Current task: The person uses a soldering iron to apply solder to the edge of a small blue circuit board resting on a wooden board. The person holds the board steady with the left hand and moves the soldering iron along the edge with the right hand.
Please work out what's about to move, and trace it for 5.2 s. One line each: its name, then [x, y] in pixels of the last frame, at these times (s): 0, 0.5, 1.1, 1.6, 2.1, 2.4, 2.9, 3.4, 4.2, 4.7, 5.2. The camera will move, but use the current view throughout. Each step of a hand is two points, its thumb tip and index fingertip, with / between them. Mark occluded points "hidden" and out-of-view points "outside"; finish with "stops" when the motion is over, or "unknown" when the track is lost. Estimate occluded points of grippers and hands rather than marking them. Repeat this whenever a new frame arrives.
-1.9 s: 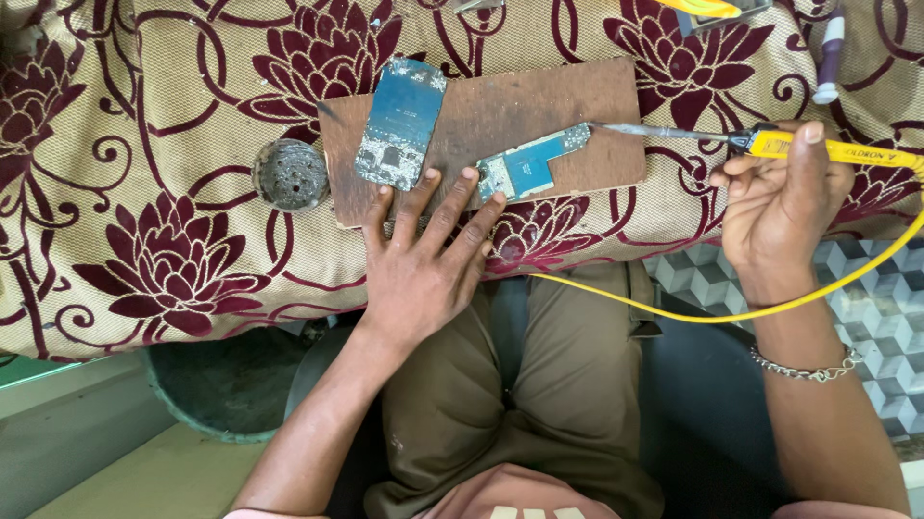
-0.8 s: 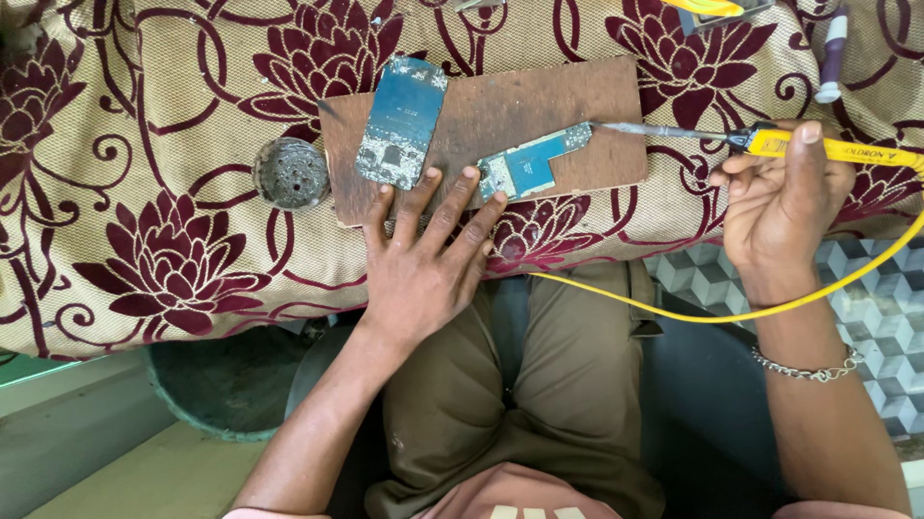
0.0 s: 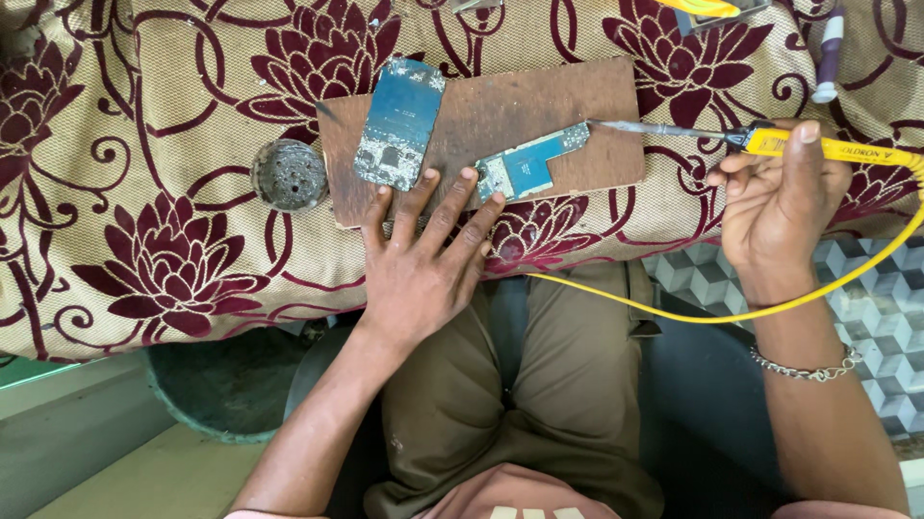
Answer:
yellow soldering iron: [762, 141] [761, 141] [765, 140] [783, 146] [773, 151] [771, 150] stops
small L-shaped blue circuit board: [528, 161] [529, 162] [530, 161] [529, 161] [518, 167] [506, 166] [513, 170] [515, 171] [523, 181] stops
left hand: [484, 245]/[498, 197] [484, 245]/[498, 197] [484, 246]/[498, 195] [486, 246]/[498, 195] [487, 241]/[494, 208] [471, 249]/[484, 226] [493, 241]/[494, 209] [478, 240]/[495, 210] [479, 239]/[491, 208] [483, 236]/[489, 200] [481, 234]/[487, 196]
right hand: [813, 137]/[772, 160] [809, 139]/[770, 155] [819, 137]/[777, 151] [851, 139]/[785, 167] [842, 136]/[784, 163] [832, 139]/[782, 162] [828, 141]/[780, 162] [825, 143]/[776, 166] [833, 145]/[781, 162] [828, 141]/[780, 162] [820, 140]/[777, 164]

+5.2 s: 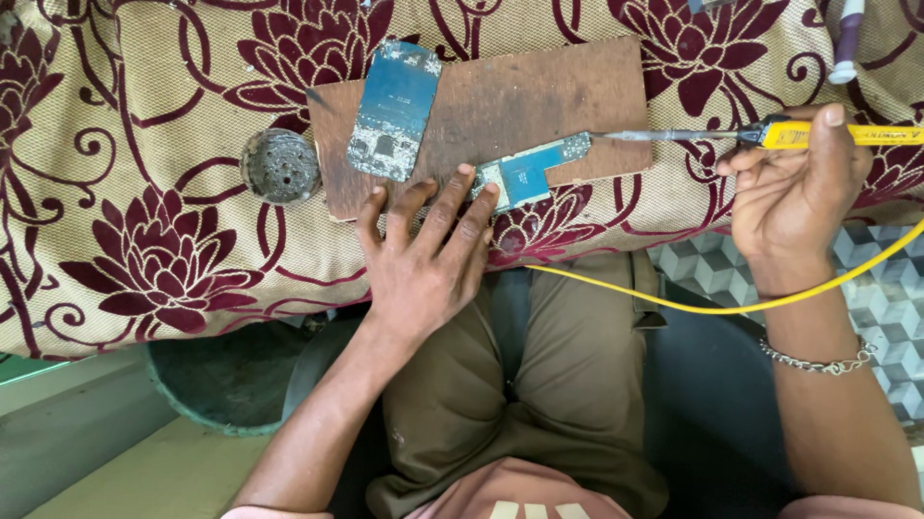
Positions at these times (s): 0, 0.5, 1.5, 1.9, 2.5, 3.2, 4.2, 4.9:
yellow soldering iron: [777, 136] [778, 137] [780, 137] [780, 137] [784, 135] [777, 143] [726, 144] [738, 144]
right hand: [834, 123]/[788, 149] [836, 123]/[788, 151] [835, 124]/[790, 152] [834, 122]/[786, 155] [844, 125]/[798, 149] [836, 139]/[785, 151] [760, 140]/[741, 145] [777, 136]/[751, 154]

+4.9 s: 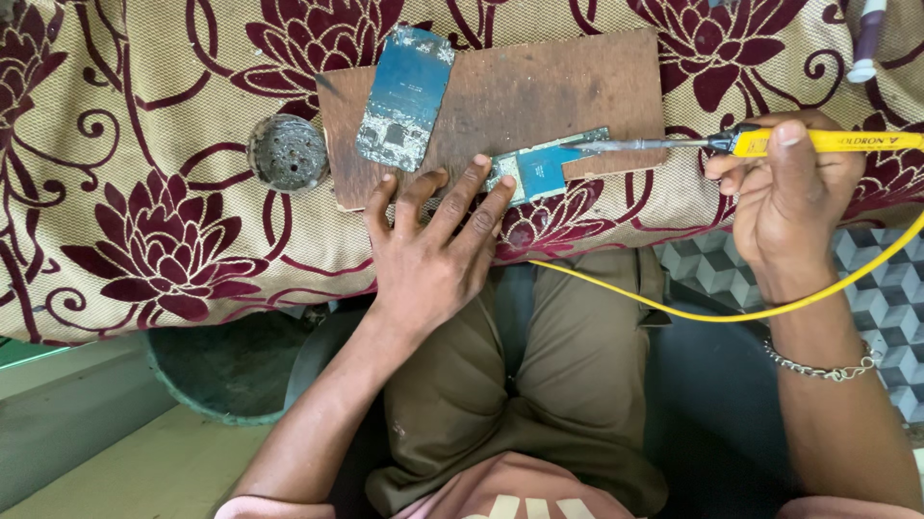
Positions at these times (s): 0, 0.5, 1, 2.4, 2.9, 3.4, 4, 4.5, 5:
yellow soldering iron: [749, 143] [752, 140] [746, 141] [793, 137] stops
right hand: [790, 135]/[762, 152] [794, 132]/[765, 150] [784, 134]/[760, 150] [845, 120]/[805, 151] [846, 120]/[812, 152] stops

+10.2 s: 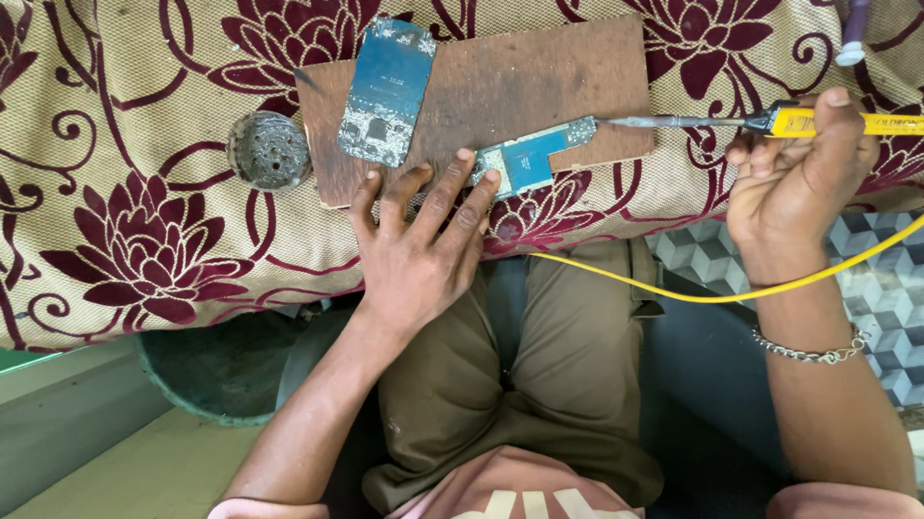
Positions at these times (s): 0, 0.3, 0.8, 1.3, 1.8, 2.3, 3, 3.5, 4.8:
yellow soldering iron: [785, 123] [787, 122] [787, 122] [785, 121] [781, 124] [784, 122] [786, 121] [793, 118] [761, 133]
right hand: [837, 101]/[802, 142] [841, 101]/[805, 136] [841, 100]/[803, 139] [839, 100]/[802, 140] [837, 102]/[797, 142] [842, 100]/[800, 140] [841, 100]/[799, 138] [860, 108]/[801, 143] [833, 125]/[773, 136]

